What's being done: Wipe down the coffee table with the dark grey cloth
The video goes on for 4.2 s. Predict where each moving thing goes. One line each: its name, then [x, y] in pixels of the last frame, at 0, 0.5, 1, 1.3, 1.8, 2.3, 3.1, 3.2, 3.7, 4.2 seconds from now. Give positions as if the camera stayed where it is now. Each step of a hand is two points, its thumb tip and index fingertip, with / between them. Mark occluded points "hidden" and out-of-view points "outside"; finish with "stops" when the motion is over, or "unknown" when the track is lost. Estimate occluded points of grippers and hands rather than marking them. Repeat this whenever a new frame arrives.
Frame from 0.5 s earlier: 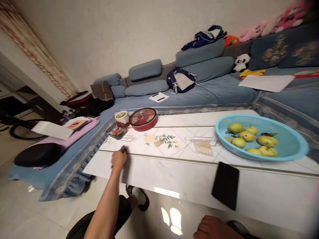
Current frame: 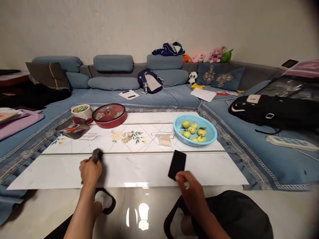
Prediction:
dark grey cloth: [96, 157] [148, 168] [171, 165] [180, 148] [157, 128] [170, 159] [148, 152] [143, 145] [122, 157] [149, 170]
black smartphone: [177, 165] [178, 162] [192, 165] [195, 168] stops
clear pack of toothpicks: [164, 140] [164, 140] [164, 140] [164, 140] [147, 126] [143, 124] stops
left hand: [102, 158]/[100, 156] [143, 179]/[151, 164] [165, 166]/[169, 159] [177, 151]/[179, 146] [156, 131]/[156, 127] [163, 168]/[169, 156] [145, 162]/[150, 152] [143, 154]/[146, 145] [124, 168]/[129, 157] [143, 183]/[149, 169]
right hand: [177, 178]/[177, 178] [175, 169]/[185, 157] [195, 176]/[200, 160] [199, 177]/[204, 163] [199, 176]/[205, 162] [199, 176]/[203, 162] [198, 175]/[203, 163] [198, 175]/[204, 163] [198, 177]/[202, 162] [197, 176]/[205, 163]

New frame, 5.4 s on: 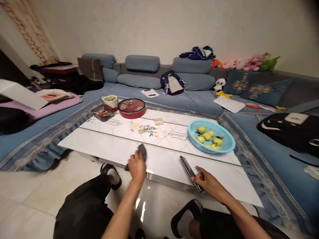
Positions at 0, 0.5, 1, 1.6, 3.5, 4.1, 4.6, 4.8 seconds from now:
dark grey cloth: [141, 153] [191, 171] [168, 165] [142, 158] [217, 174] [255, 206] [262, 188] [251, 196]
black smartphone: [190, 173] [111, 147] [105, 146] stops
small pink clip: [234, 172] [234, 172] [234, 172] hidden [303, 177] [291, 167] [295, 165] [287, 164]
left hand: [142, 161]/[144, 154] [189, 173]/[186, 165] unknown
right hand: [192, 177]/[195, 167] [110, 155]/[117, 140] [113, 162]/[120, 154] [183, 204]/[179, 197] [317, 186]/[314, 183] [305, 175]/[303, 173] [305, 174]/[304, 171] [295, 172]/[294, 169]

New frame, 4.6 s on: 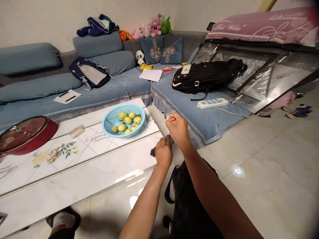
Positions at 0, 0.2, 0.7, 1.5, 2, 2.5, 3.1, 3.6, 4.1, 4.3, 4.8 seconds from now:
dark grey cloth: [167, 142] [161, 154] [160, 152] [162, 155] [103, 182] [70, 148] [95, 162] [136, 165] [83, 173] [74, 156] [62, 147]
small pink clip: [167, 116] [164, 118] [169, 118] [156, 125] [143, 135] [138, 140] [130, 148] [130, 148] [139, 144] [143, 143] [128, 137]
left hand: [166, 146]/[169, 139] [155, 162]/[161, 152] [158, 155]/[160, 148] [160, 160]/[162, 153] [92, 197]/[104, 179] [71, 151]/[77, 147] [88, 172]/[95, 161] [132, 168]/[136, 159] [77, 179]/[85, 170] [70, 162]/[76, 155] [37, 136]/[42, 138]
right hand: [168, 122]/[168, 120] [165, 124]/[164, 122] [169, 123]/[168, 121] [157, 127]/[156, 124] [143, 139]/[145, 136] unknown

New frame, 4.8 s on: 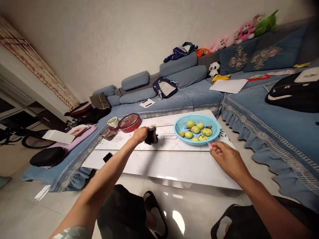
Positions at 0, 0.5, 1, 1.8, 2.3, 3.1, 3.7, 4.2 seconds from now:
dark grey cloth: [151, 136] [141, 130] [166, 164] [197, 173] [168, 147] [160, 144] [154, 151] [154, 165]
small pink clip: [210, 145] [217, 152] [222, 153] [225, 153] [230, 154] [222, 151] [219, 151] [220, 154]
left hand: [144, 125]/[144, 127] [138, 121]/[139, 122] [154, 146]/[150, 144] [202, 165]/[200, 153] [172, 149]/[175, 143] [162, 149]/[167, 144] [154, 155]/[160, 151] [153, 172]/[159, 168]
right hand: [212, 151]/[211, 150] [220, 153]/[218, 154] [226, 155]/[224, 156] [227, 156]/[226, 154] [230, 157]/[230, 155] [223, 155]/[224, 153] [220, 155]/[221, 153] [220, 157]/[221, 154]

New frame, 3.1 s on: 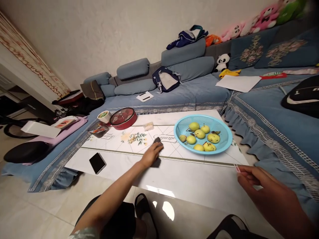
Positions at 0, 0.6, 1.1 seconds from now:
dark grey cloth: [157, 147] [149, 155] [148, 173]
left hand: [159, 152]/[165, 147] [149, 159]/[156, 154] [146, 181]/[154, 177]

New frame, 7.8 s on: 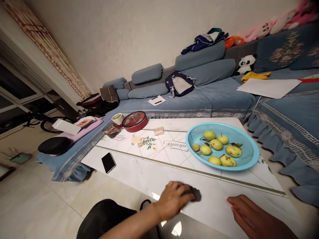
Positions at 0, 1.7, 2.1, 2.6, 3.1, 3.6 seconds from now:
dark grey cloth: [192, 193] [135, 158] [142, 154] [154, 156] [167, 160] [189, 186]
small pink clip: [229, 200] [214, 203] [208, 203] [212, 197] hidden hidden
left hand: [186, 192]/[193, 189] [134, 162]/[137, 162] [141, 156]/[143, 156] [155, 157]/[156, 156] [168, 164]/[172, 161] [186, 194]/[194, 193]
right hand: [236, 208]/[228, 205] [212, 202]/[209, 201] [204, 197]/[207, 199] [212, 196]/[212, 203] [235, 208]/[228, 204] [217, 156]/[213, 157]

